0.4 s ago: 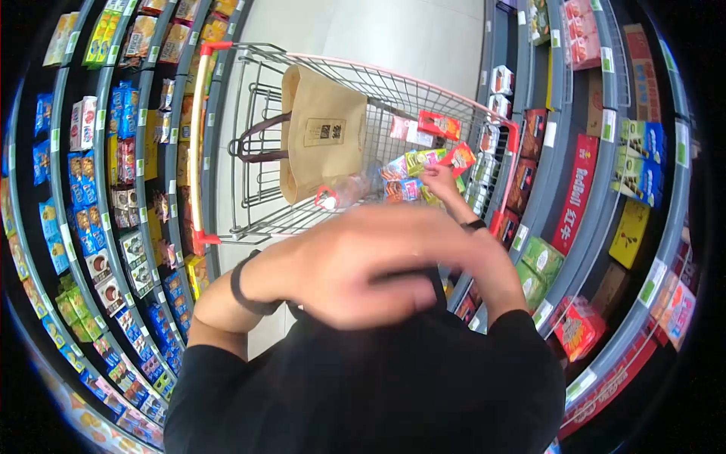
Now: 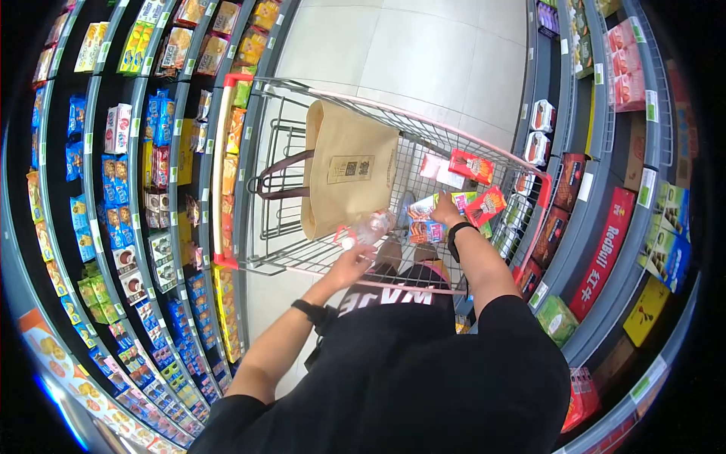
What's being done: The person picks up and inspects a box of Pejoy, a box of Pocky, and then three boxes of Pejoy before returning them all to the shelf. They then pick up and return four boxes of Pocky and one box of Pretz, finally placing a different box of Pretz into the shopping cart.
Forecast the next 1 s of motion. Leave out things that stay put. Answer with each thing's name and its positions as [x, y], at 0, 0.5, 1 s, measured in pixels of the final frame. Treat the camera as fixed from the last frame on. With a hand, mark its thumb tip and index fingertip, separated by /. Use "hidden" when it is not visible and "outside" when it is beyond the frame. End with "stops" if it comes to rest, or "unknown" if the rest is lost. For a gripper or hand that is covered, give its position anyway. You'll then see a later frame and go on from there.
left hand: [369, 263]/[374, 251] [384, 267]/[388, 255] [371, 267]/[378, 255]
right hand: [431, 215]/[441, 190] [447, 217]/[447, 208] [448, 224]/[448, 218]

